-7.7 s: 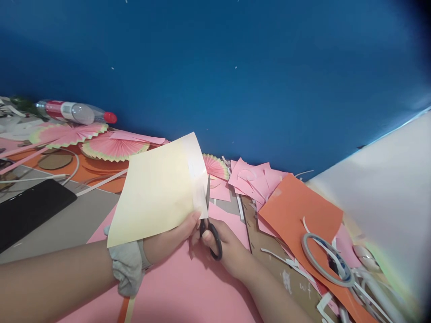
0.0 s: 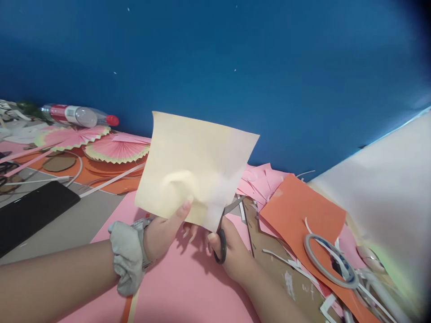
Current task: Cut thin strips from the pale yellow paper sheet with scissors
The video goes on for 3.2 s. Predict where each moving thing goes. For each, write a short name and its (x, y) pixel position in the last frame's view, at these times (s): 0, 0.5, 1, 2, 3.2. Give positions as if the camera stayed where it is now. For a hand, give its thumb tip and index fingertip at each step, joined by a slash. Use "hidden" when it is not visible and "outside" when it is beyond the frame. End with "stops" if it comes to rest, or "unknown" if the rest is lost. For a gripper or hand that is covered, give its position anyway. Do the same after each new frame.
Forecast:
pale yellow paper sheet: (194, 170) (179, 168) (177, 170) (173, 176) (175, 176)
black-handled scissors: (222, 224) (225, 218) (223, 217) (221, 214) (223, 212)
left hand: (189, 198)/(190, 236) (203, 212)/(201, 235) unknown
right hand: (210, 232)/(199, 230) (216, 226)/(200, 227) (213, 223)/(202, 235) (215, 220)/(199, 233) (219, 217)/(200, 230)

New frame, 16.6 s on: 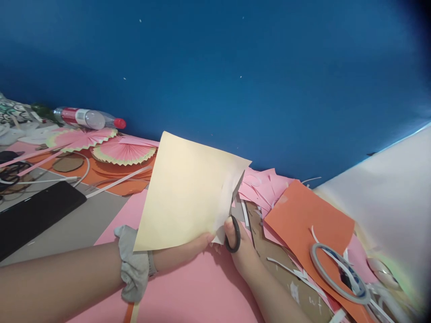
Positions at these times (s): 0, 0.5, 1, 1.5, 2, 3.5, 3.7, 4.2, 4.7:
right hand: (224, 215)/(213, 236) (225, 214)/(216, 237) (224, 214)/(215, 237) (223, 213)/(206, 211) (222, 211)/(207, 206) (223, 212)/(209, 205) stops

